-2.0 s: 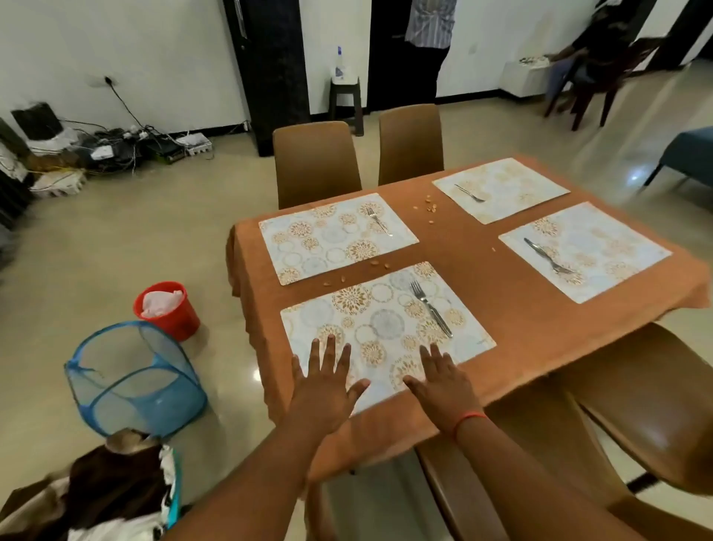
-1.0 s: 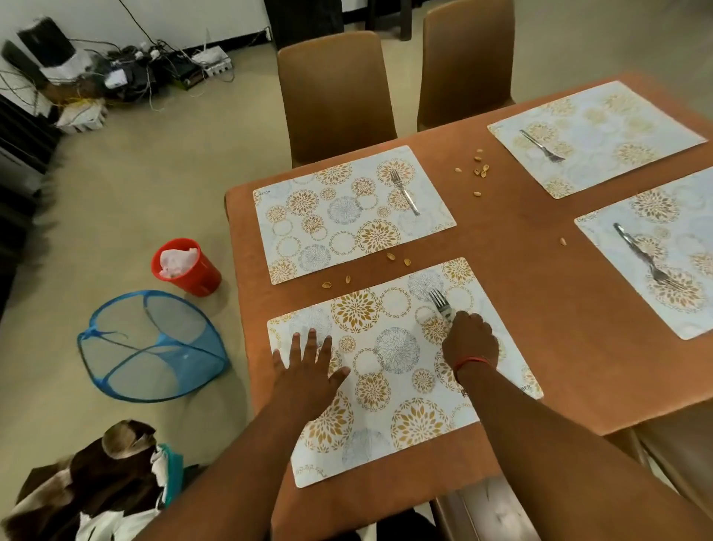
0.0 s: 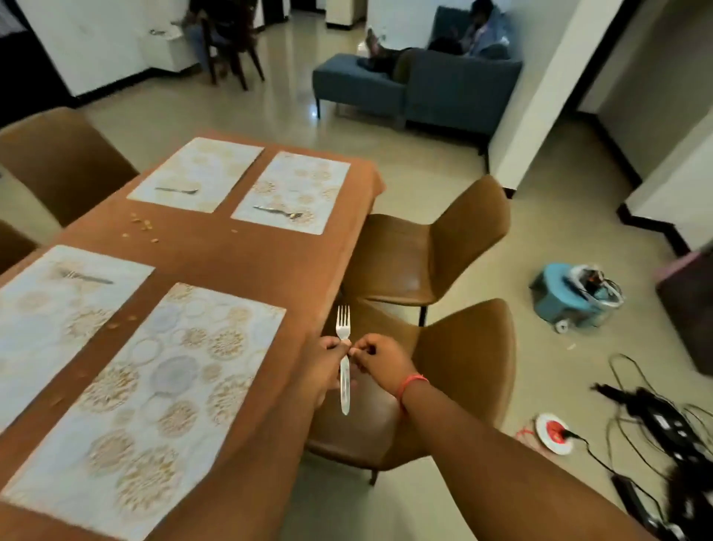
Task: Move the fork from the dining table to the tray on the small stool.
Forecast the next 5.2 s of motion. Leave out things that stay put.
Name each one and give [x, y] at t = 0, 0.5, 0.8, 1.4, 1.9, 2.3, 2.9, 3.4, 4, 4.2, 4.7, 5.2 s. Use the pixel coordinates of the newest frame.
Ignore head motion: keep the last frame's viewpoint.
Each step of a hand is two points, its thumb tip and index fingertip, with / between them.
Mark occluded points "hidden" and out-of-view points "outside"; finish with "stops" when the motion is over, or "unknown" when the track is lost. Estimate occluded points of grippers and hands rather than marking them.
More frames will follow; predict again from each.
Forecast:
silver fork: [344, 357] [606, 342] [607, 312] [581, 204] [542, 148] [482, 121] [400, 97] [347, 117] [331, 158] [338, 165] [343, 159] [306, 145]
silver fork: [277, 212] [277, 212] [277, 212] [277, 212] [277, 212] [277, 212] [277, 212] [277, 212] [277, 212] [277, 212] [289, 212] [299, 166]
left hand: [347, 346]/[352, 349] [602, 331]/[599, 334] [602, 303]/[601, 309] [577, 204]/[577, 208] [536, 153]/[538, 152] [477, 128]/[480, 124] [394, 107]/[396, 102] [341, 129]/[341, 126] [329, 178]/[327, 176] [340, 181]/[339, 185] [347, 176]/[343, 175] [305, 162]/[301, 165]
right hand: [353, 353]/[350, 358] [615, 343]/[611, 348] [628, 313]/[625, 319] [596, 208]/[596, 213] [555, 146]/[555, 153] [494, 120]/[494, 126] [407, 93]/[399, 93] [340, 112]/[326, 113] [296, 171]/[278, 179] [288, 185]/[275, 194] [283, 198]/[281, 208] [297, 159]/[298, 158]

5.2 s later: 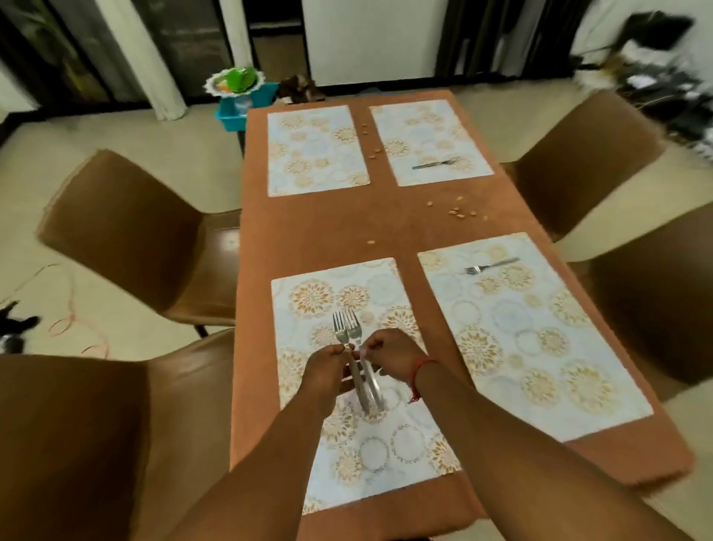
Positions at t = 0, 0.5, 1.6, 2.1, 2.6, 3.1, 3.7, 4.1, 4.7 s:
silver fork: [352, 360] [409, 361] [449, 350] [537, 367] outside outside outside outside outside
silver fork: [364, 359] [409, 360] [447, 350] [534, 367] outside outside outside outside outside
silver fork: [491, 265] [491, 265] [494, 287] [547, 357] outside outside outside outside outside
left hand: [350, 357]/[357, 354] [409, 352]/[418, 355] [445, 342]/[454, 343] [534, 352]/[547, 357] outside outside outside outside outside
right hand: [364, 351]/[365, 356] [438, 346]/[450, 355] [509, 290]/[504, 292] [550, 355]/[554, 358] outside outside outside outside outside

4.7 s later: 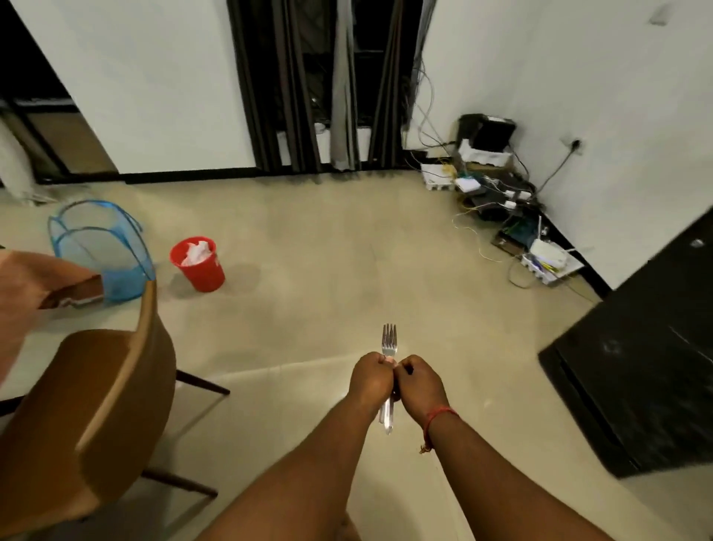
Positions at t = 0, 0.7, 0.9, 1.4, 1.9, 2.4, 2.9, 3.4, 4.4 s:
silver fork: [388, 376] [246, 213] [184, 197] [55, 205] outside outside outside outside [31, 174]
silver fork: [388, 376] [246, 213] [184, 197] [55, 205] outside outside outside outside [31, 174]
silver fork: [389, 376] [247, 213] [184, 197] [55, 205] outside outside outside outside [31, 174]
silver fork: outside outside outside outside outside outside outside outside [37, 180]
left hand: [389, 369]/[396, 373] [244, 208]/[250, 207] [182, 196]/[186, 190] [50, 208]/[52, 199] outside outside outside outside [24, 172]/[29, 169]
right hand: [396, 365]/[395, 379] [253, 201]/[255, 207] [205, 184]/[212, 190] [75, 175]/[87, 179] outside outside outside outside [28, 169]/[32, 164]

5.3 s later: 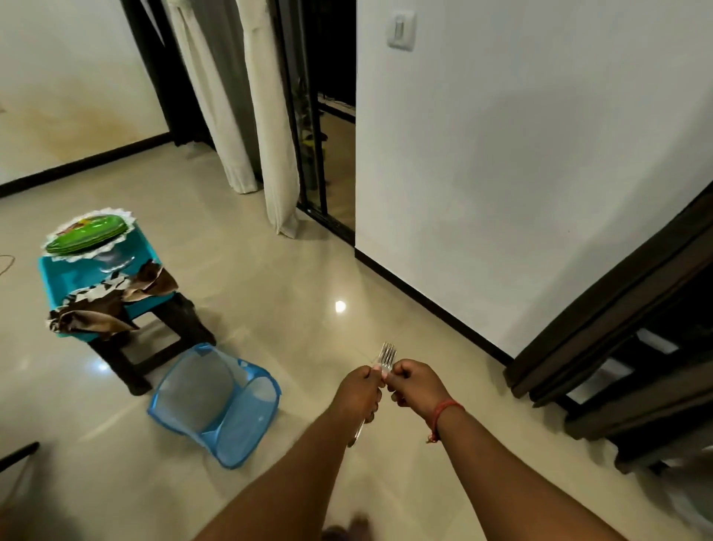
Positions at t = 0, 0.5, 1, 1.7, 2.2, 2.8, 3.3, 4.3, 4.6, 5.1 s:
silver fork: [375, 385] [370, 251] [276, 181] [142, 170] [85, 177] [83, 195] [81, 214] [89, 214] [82, 198] hidden
silver fork: [375, 385] [370, 251] [276, 181] [142, 170] [85, 177] [83, 195] [81, 214] [89, 214] [82, 198] hidden
silver fork: [375, 385] [370, 251] [276, 181] [142, 170] [85, 177] [83, 195] [81, 214] [89, 214] [82, 198] hidden
silver fork: [378, 383] [371, 252] [277, 184] [144, 173] [86, 180] [85, 197] [82, 215] [89, 214] [82, 198] hidden
left hand: [375, 367]/[382, 386] [372, 238]/[377, 248] [276, 178]/[282, 177] [143, 169]/[147, 169] [80, 177]/[79, 174] [80, 195]/[77, 194] [75, 220]/[80, 223] [78, 206]/[83, 208] [72, 197]/[70, 212] outside
right hand: [382, 373]/[392, 384] [379, 243]/[378, 247] [289, 176]/[289, 179] [152, 166]/[156, 171] [96, 176]/[96, 178] [93, 193]/[94, 192] [91, 208]/[95, 209] [88, 207]/[91, 213] [75, 194]/[79, 199] outside

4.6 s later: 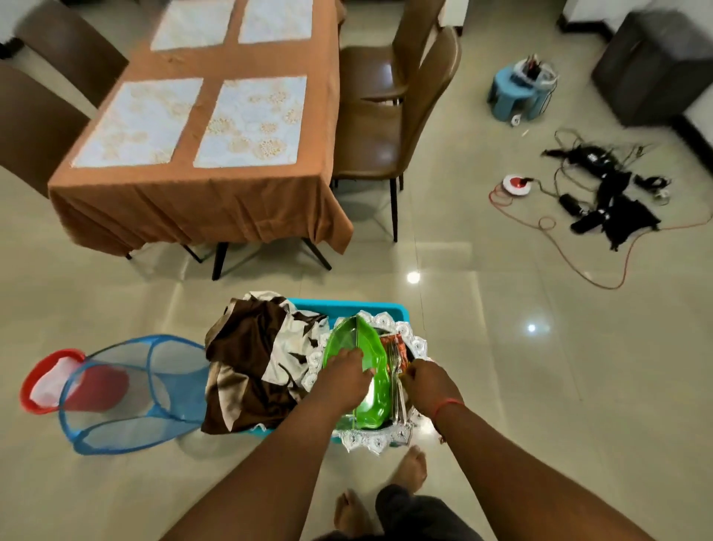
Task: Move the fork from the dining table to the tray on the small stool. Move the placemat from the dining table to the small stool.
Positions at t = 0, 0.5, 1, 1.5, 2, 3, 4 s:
left hand: [372, 368]/[358, 353] [440, 275]/[410, 228] [591, 177]/[544, 143] [581, 106]/[545, 75] [448, 57]/[417, 48] [249, 107]/[243, 124] [232, 154]/[234, 161]
right hand: [404, 375]/[405, 377] [451, 272]/[478, 220] [637, 163]/[657, 109] [616, 89]/[615, 57] [469, 42]/[467, 22] [283, 74]/[276, 64] [257, 74]/[259, 70]

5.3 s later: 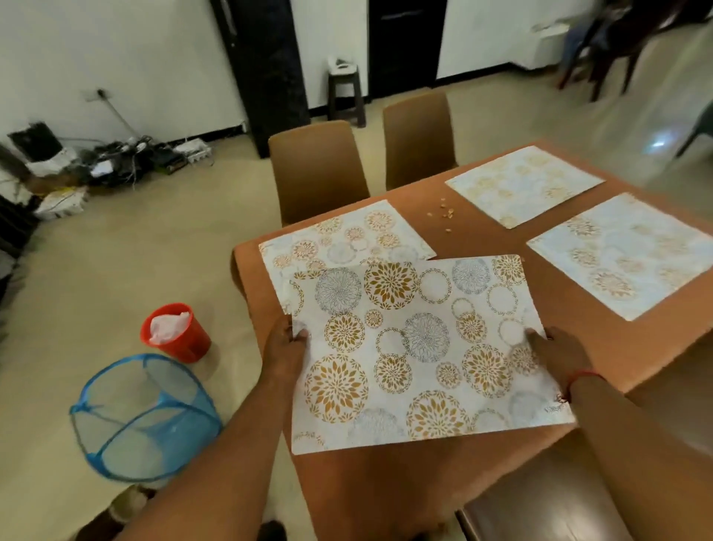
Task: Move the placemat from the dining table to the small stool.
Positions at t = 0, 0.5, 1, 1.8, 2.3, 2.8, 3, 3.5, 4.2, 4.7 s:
white placemat with gold floral circles: [418, 348] [647, 524] outside outside outside outside outside outside outside [662, 203]
left hand: [305, 332]/[308, 315] [470, 421]/[468, 399] outside outside outside outside outside outside outside [708, 225]/[694, 230]
right hand: [529, 329]/[529, 342] outside unknown

